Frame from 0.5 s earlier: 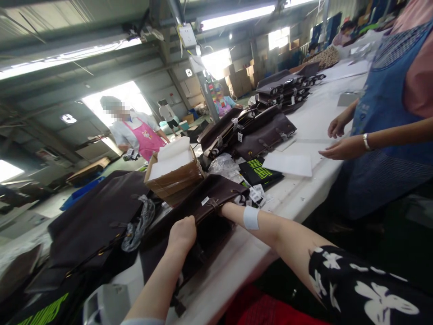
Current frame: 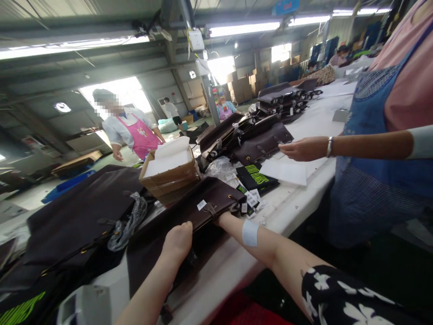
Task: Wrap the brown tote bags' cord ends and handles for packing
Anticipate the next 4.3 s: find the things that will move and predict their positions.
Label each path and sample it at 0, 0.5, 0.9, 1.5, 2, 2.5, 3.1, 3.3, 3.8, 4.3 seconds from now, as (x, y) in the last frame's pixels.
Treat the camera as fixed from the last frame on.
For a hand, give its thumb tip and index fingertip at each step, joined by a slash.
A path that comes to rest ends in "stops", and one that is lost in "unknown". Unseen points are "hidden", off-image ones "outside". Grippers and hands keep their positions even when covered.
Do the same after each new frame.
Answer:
brown tote bag with white label: (186, 230) (179, 245) (168, 248) (172, 250) (172, 250) (175, 245) (170, 252) stops
left hand: (186, 230)/(190, 231) (185, 246)/(192, 241) (179, 255)/(186, 249) (195, 264)/(189, 246) (193, 258)/(189, 246) (200, 258)/(189, 244) (193, 271)/(178, 256) (197, 274)/(181, 257) (195, 276)/(181, 257) (177, 285)/(159, 270)

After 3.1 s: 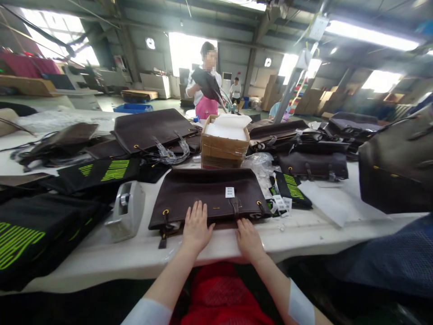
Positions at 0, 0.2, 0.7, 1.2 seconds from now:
left hand: (212, 222)/(205, 205) (212, 226)/(206, 207) (209, 226)/(206, 206) (198, 223)/(190, 204)
right hand: (238, 230)/(235, 221) (236, 229)/(234, 222) (236, 235)/(236, 224) (226, 220)/(223, 222)

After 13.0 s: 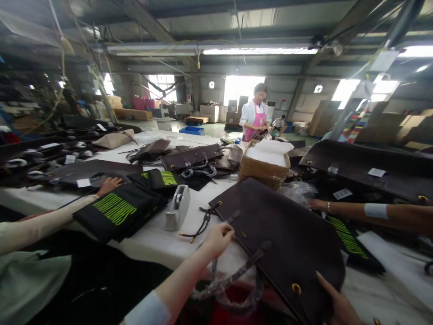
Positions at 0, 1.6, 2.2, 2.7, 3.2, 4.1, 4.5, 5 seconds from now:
brown tote bag with plastic-covered handles: (281, 239) (236, 217) (248, 220) (235, 215) (245, 220) (246, 224) (241, 215) (242, 214)
bunch of black, green and white hang tags: hidden (331, 238) (331, 238) (331, 238) (322, 237) (215, 186) stops
right hand: (318, 273)/(313, 266) (301, 228)/(298, 225) (328, 287)/(337, 303) (356, 302)/(365, 314) (315, 207)/(315, 216) (220, 192)/(221, 191) (285, 250)/(282, 252) (280, 264)/(276, 270)

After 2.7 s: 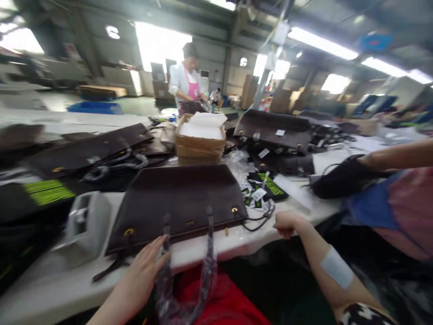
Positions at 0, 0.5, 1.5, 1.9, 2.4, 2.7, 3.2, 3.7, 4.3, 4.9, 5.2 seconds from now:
brown tote bag with plastic-covered handles: (179, 203) (191, 204) (194, 207) (182, 202) (188, 199) (185, 202) (186, 201) (177, 207) (184, 202) (204, 198) (211, 198)
bunch of black, green and white hang tags: (256, 194) (253, 193) (147, 180) stops
left hand: (149, 272)/(172, 253) (159, 277)/(172, 260) (179, 270)/(177, 256) (174, 234)/(177, 231) (167, 204)/(164, 203) (170, 238)/(175, 217) (161, 245)/(175, 223) (162, 221)/(174, 212) (174, 236)/(179, 211) (189, 228)/(192, 219) (217, 231)/(217, 223)
right hand: (275, 225)/(280, 230) (248, 170)/(249, 177) (151, 186)/(153, 184) (228, 217)/(227, 219) (226, 230)/(225, 235) (209, 237)/(209, 235) (208, 219)/(206, 214) (204, 229)/(203, 212) (202, 235)/(202, 210) (218, 212)/(214, 205) (233, 207)/(227, 200)

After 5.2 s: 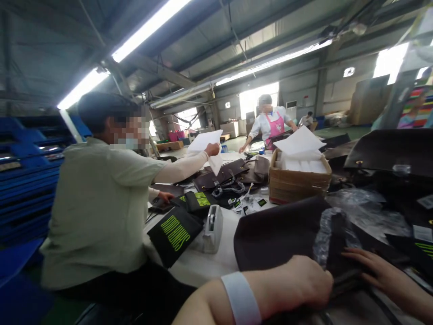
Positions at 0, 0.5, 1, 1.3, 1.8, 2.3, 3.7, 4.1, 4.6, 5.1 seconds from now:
brown tote bag with plastic-covered handles: (311, 244) (283, 242) (281, 244) (282, 246) (282, 247) (281, 248) (283, 245) (286, 245) (285, 248) (285, 243)
left hand: (327, 297)/(325, 284) (305, 271)/(301, 263) (301, 270)/(298, 263) (301, 269)/(298, 263) (303, 271)/(299, 265) (304, 271)/(299, 265) (304, 273)/(299, 264) (304, 274)/(299, 267) (304, 271)/(298, 266) (308, 271)/(295, 263)
right hand: (355, 275)/(341, 257) (384, 257)/(375, 243) (374, 267)/(377, 268) (374, 267)/(377, 268) (364, 258)/(369, 269) (374, 272)/(385, 268) (376, 265)/(373, 273) (335, 285)/(336, 293) outside (324, 266)/(316, 265)

